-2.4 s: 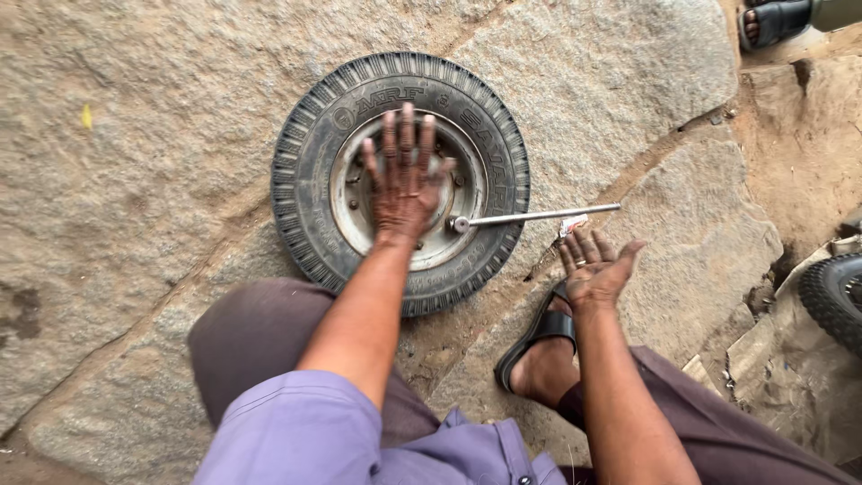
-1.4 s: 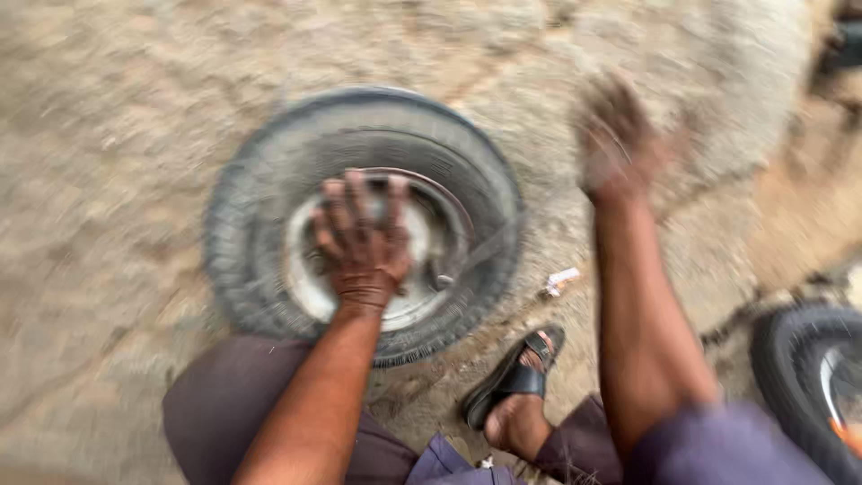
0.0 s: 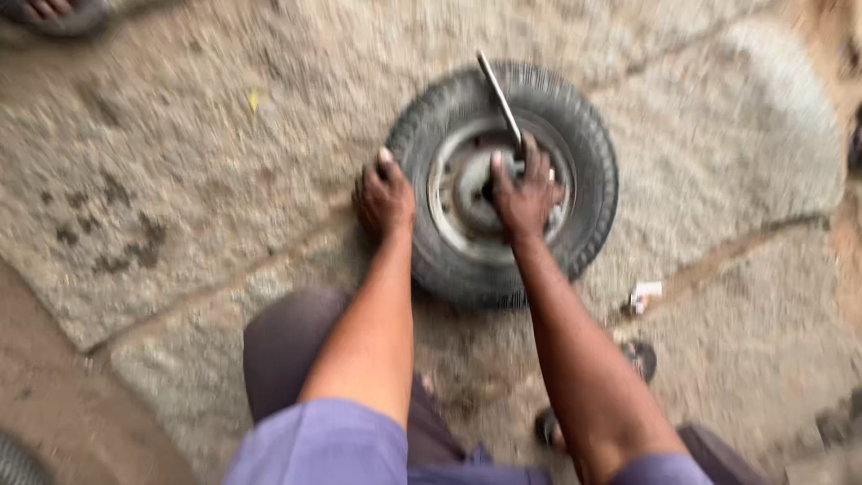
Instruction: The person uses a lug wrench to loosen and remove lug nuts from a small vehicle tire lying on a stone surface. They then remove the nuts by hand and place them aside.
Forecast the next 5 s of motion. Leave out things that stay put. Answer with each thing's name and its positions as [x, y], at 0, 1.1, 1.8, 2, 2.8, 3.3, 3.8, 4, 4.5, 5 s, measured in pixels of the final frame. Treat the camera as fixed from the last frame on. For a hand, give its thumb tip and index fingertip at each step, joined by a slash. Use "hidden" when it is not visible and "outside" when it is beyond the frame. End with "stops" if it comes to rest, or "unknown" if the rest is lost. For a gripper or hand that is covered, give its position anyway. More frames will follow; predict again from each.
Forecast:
L-shaped metal lug wrench: [505, 108] [477, 212] [611, 142] [618, 146] [540, 129] [479, 196] [544, 266] [613, 224] [558, 203] [560, 274]
left hand: [386, 164]/[383, 179] [408, 150]/[395, 152] [414, 123]/[395, 115] [421, 126]/[403, 119] [414, 122]/[413, 129] [394, 112]/[404, 132] [406, 118]/[391, 127] [403, 125]/[394, 143] [399, 130]/[386, 150] [400, 130]/[389, 152]
right hand: [484, 185]/[516, 160] [405, 252]/[417, 219] [663, 221]/[671, 204] [570, 189]/[607, 178] [538, 208]/[547, 177] [448, 203]/[474, 173] [511, 282]/[521, 281] [563, 245]/[585, 226] [542, 204]/[555, 190] [553, 193]/[565, 180]

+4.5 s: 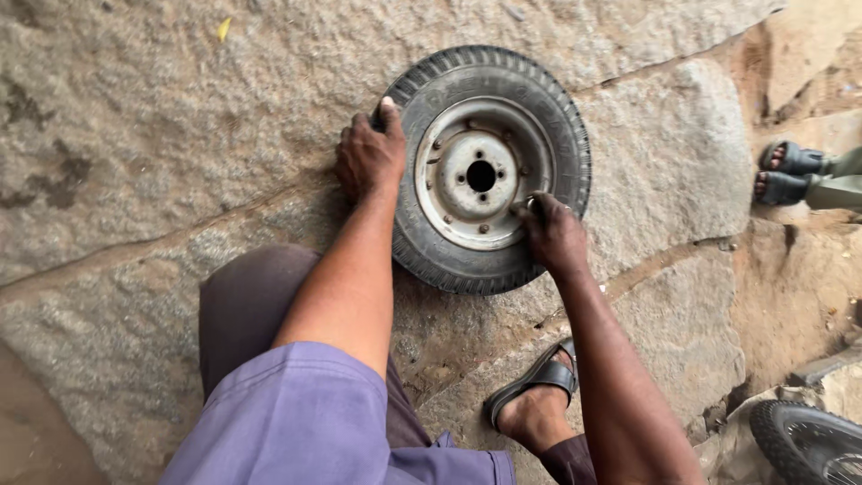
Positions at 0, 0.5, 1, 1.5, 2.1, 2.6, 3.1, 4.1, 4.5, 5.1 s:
small black tire on a silver rim: [482, 171] [473, 168] [475, 165] [476, 162] [472, 161] stops
L-shaped metal lug wrench: [533, 210] [524, 283] [532, 280] [527, 204] [536, 270] [545, 271] [536, 266] [543, 256] stops
left hand: [381, 101]/[360, 120] [382, 100]/[363, 124] [381, 100]/[355, 118] [382, 99]/[351, 112] [381, 100]/[350, 115] [378, 100]/[348, 114] [377, 104]/[352, 119] [373, 104]/[344, 117] stops
right hand: [518, 208]/[531, 196] [531, 199]/[542, 187] [529, 192]/[539, 187] [517, 206]/[522, 188] [519, 180]/[523, 187] [506, 212]/[517, 214] [505, 191]/[521, 197] [508, 202]/[518, 193] [505, 206]/[511, 201] [508, 201]/[524, 193]

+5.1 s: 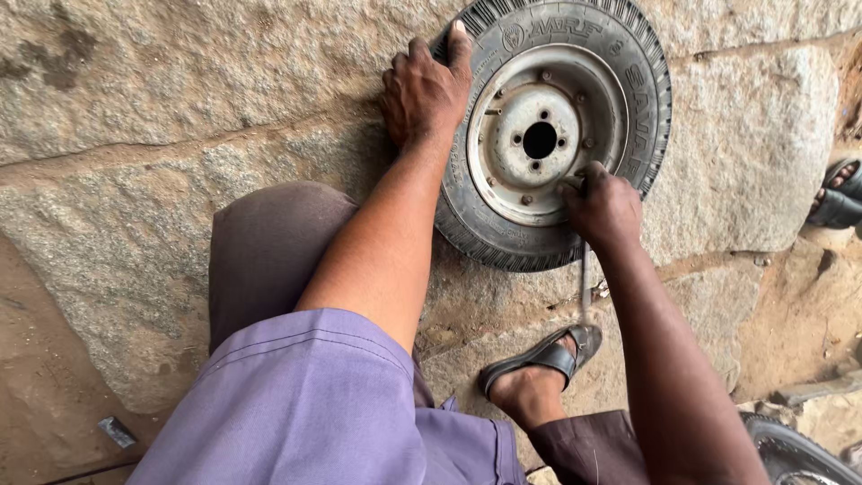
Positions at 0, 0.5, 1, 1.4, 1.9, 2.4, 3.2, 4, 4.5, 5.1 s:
L-shaped metal lug wrench: [586, 256] [557, 262] [589, 265] [597, 261] [601, 266] [605, 145] [549, 210] [603, 135] [605, 173] [601, 175]
right hand: [565, 190]/[585, 186] [564, 176]/[583, 175] [570, 180]/[589, 179] [569, 185]/[582, 182] [583, 180]/[595, 164] [620, 162]/[618, 134] [604, 201]/[589, 200] [612, 144]/[602, 115] [591, 165]/[592, 166] [601, 167]/[607, 142]

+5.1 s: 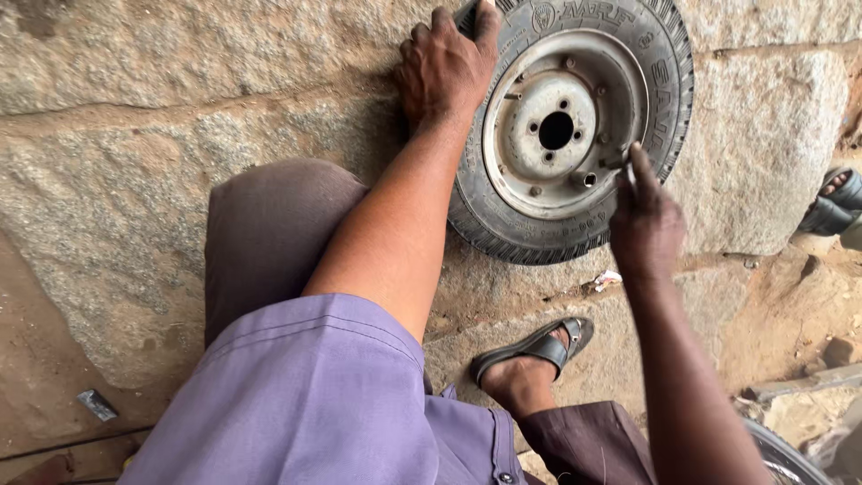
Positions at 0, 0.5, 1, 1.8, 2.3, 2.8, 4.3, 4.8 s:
small black tire on a silver rim: [562, 120] [564, 120] [563, 120] [557, 121] [563, 120] [559, 124] [564, 134] [515, 148]
L-shaped metal lug wrench: [624, 175] [594, 263] [599, 254] [577, 256] [586, 258] [547, 270] [483, 288] [483, 288]
left hand: [488, 5]/[438, 3] [492, 12]/[440, 7] [497, 13]/[447, 9] [494, 11]/[440, 5] [494, 12]/[440, 8] [491, 16]/[443, 19] [486, 7]/outside [520, 203]/[530, 154]
right hand: [624, 167]/[634, 141] [595, 203]/[619, 175] [595, 200]/[616, 174] [578, 187]/[599, 157] [585, 178]/[597, 174] [547, 192]/[552, 183] [554, 217]/[603, 207] [514, 269]/[515, 267]

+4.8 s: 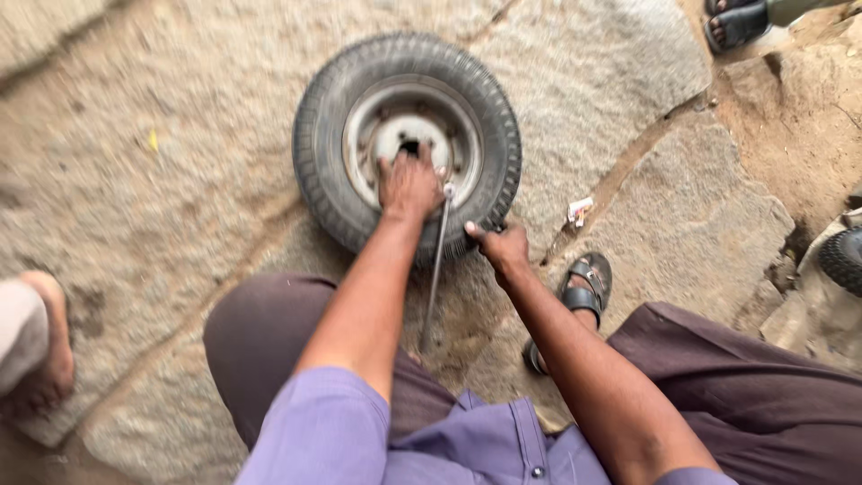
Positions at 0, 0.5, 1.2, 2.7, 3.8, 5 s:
small black tire on a silver rim: [407, 148] [408, 160] [415, 125] [392, 118] [438, 173] [362, 109]
L-shaped metal lug wrench: [438, 267] [539, 151] [532, 93] stops
left hand: [444, 177]/[423, 142] [435, 145]/[409, 133] [432, 106]/[412, 66] [398, 95]/[361, 77] [465, 138]/[456, 89] outside
right hand: [480, 220]/[489, 218] [514, 162]/[534, 120] [633, 190]/[585, 196] [610, 71]/[555, 70] [481, 182]/[543, 161] [348, 200]/[333, 131]

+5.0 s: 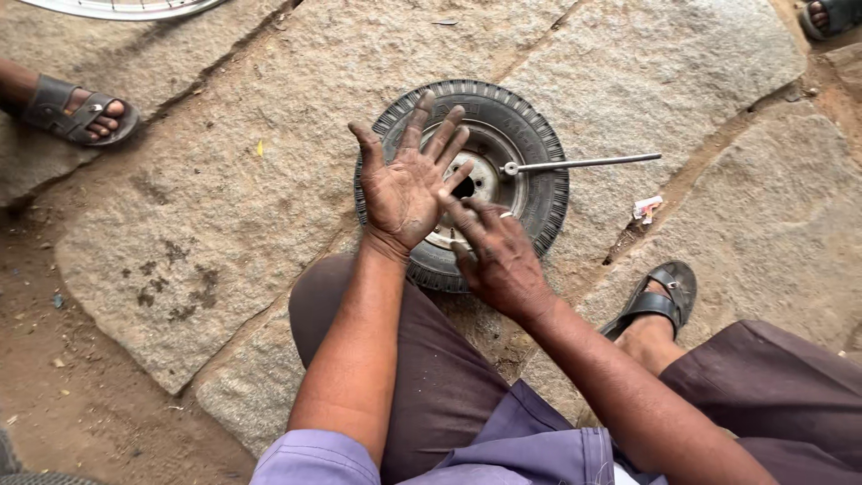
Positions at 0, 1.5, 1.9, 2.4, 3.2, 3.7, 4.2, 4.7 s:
left hand: [353, 130]/[433, 95] [353, 131]/[429, 99] [355, 134]/[431, 103] [362, 136]/[435, 107] [367, 129]/[408, 117] [377, 126]/[415, 113] [376, 129]/[416, 114] [376, 129]/[449, 98]
right hand: [462, 247]/[452, 196] [457, 238]/[450, 201] [453, 234]/[451, 204] [458, 220]/[458, 209] [478, 236]/[484, 235] [504, 209]/[492, 167] [506, 218]/[487, 182] [470, 188]/[462, 216]

